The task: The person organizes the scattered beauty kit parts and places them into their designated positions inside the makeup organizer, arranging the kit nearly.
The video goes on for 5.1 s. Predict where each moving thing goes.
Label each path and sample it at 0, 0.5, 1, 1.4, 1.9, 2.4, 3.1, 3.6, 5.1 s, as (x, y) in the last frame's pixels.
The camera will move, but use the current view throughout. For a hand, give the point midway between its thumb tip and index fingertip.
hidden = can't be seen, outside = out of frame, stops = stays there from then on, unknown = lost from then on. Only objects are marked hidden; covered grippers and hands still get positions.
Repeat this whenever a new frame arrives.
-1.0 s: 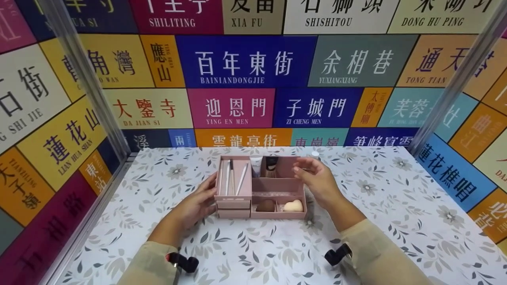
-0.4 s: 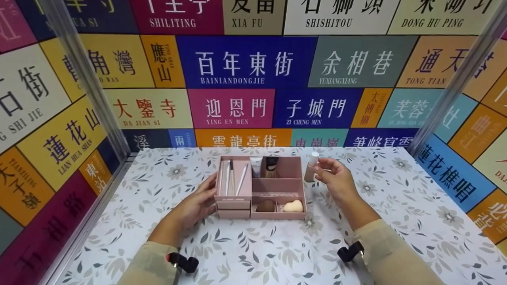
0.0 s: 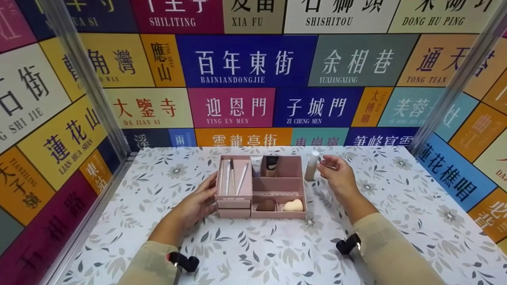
small beige bottle with white cap: (312, 165) (312, 165) (312, 165) (313, 166) (317, 154) (305, 153) (294, 159) (292, 163) (287, 168)
right hand: (325, 157) (320, 154) (318, 154) (319, 153) (323, 142) (313, 140) (300, 148) (297, 151) (293, 158)

